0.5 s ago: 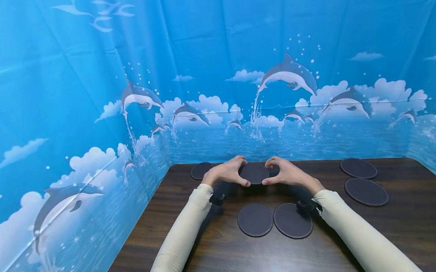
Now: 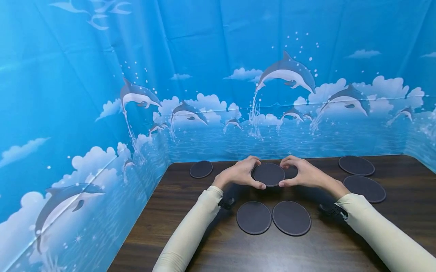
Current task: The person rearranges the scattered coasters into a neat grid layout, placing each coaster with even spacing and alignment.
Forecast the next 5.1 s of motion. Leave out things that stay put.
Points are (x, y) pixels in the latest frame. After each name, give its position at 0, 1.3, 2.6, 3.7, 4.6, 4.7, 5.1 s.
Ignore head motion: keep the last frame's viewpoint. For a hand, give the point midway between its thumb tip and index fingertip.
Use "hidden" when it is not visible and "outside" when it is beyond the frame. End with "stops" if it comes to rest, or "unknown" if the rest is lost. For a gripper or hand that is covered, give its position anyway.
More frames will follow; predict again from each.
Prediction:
round dark gray coaster: (269, 175) (313, 199) (330, 213) (328, 214) (324, 213) stops
left hand: (259, 174) (301, 199) (317, 215) (316, 215) (284, 189) (278, 186) (260, 181)
right hand: (274, 174) (320, 199) (337, 214) (336, 216) (314, 196) (310, 193) (303, 191)

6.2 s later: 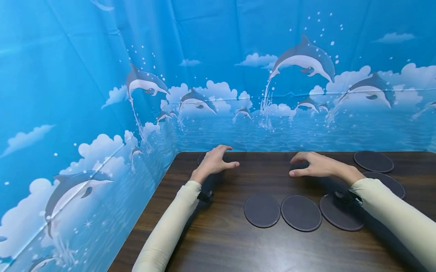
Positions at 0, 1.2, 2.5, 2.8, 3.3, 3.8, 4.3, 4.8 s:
round dark gray coaster: (202, 159) (202, 159) (202, 159) (202, 159) (212, 161) (212, 161) (213, 160) (219, 155)
left hand: (231, 156) (202, 158) (200, 160) (200, 161) (202, 162) (203, 163) (204, 162) (210, 157)
right hand: (286, 167) (247, 161) (222, 160) (218, 161) (216, 161) (216, 162) (216, 162) (222, 156)

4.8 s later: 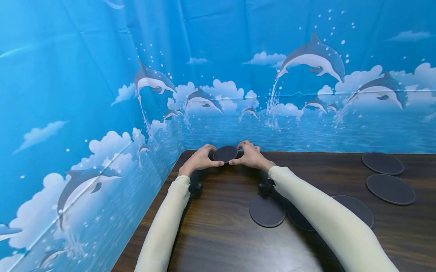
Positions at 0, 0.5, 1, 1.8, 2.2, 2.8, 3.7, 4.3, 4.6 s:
round dark gray coaster: (225, 154) (235, 154) (253, 162) (271, 193) (273, 207) (271, 241) (269, 251) (269, 248) (269, 247)
left hand: (215, 156) (223, 154) (235, 162) (253, 192) (253, 207) (246, 239) (247, 247) stops
right hand: (228, 155) (239, 156) (258, 163) (279, 194) (281, 206) (280, 241) (276, 253) stops

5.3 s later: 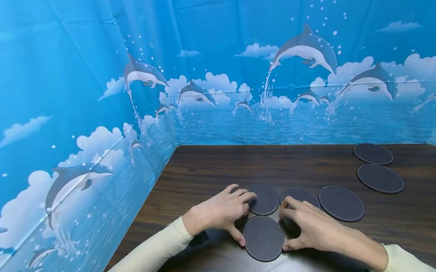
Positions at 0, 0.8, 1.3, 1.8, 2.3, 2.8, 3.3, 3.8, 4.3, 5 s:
left hand: (238, 231) (246, 209) (249, 203) (260, 197) (281, 191) (293, 179) (319, 169) (346, 168) (356, 172) (355, 176)
right hand: (273, 234) (284, 215) (292, 209) (304, 203) (315, 195) (340, 188) (367, 181) (389, 185) stops

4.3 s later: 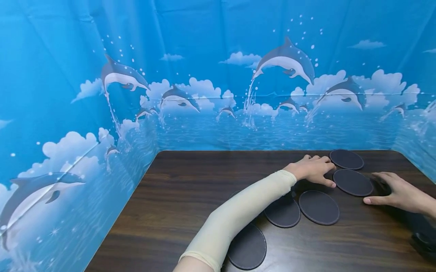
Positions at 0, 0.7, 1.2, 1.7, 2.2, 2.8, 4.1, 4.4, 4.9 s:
round dark gray coaster: (353, 182) (353, 182) (353, 183) (354, 183) (354, 184) (351, 179) (330, 178) (326, 181) (319, 186)
left hand: (332, 177) (331, 181) (329, 185) (331, 185) (331, 186) (328, 180) (307, 180) (303, 185) (297, 188)
right hand: (363, 186) (362, 187) (361, 186) (359, 186) (358, 187) (356, 181) (336, 179) (333, 181) (326, 185)

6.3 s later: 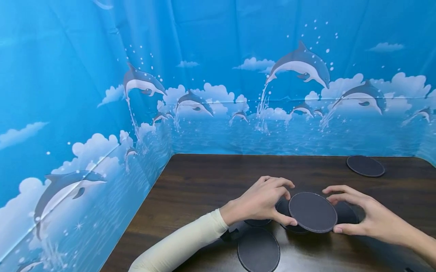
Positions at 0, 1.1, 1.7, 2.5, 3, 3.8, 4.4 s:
round dark gray coaster: (313, 212) (306, 251) (306, 255) (308, 261) stops
left hand: (287, 213) (278, 251) (276, 255) (278, 263) (278, 259) stops
right hand: (323, 212) (318, 251) (317, 258) (315, 262) stops

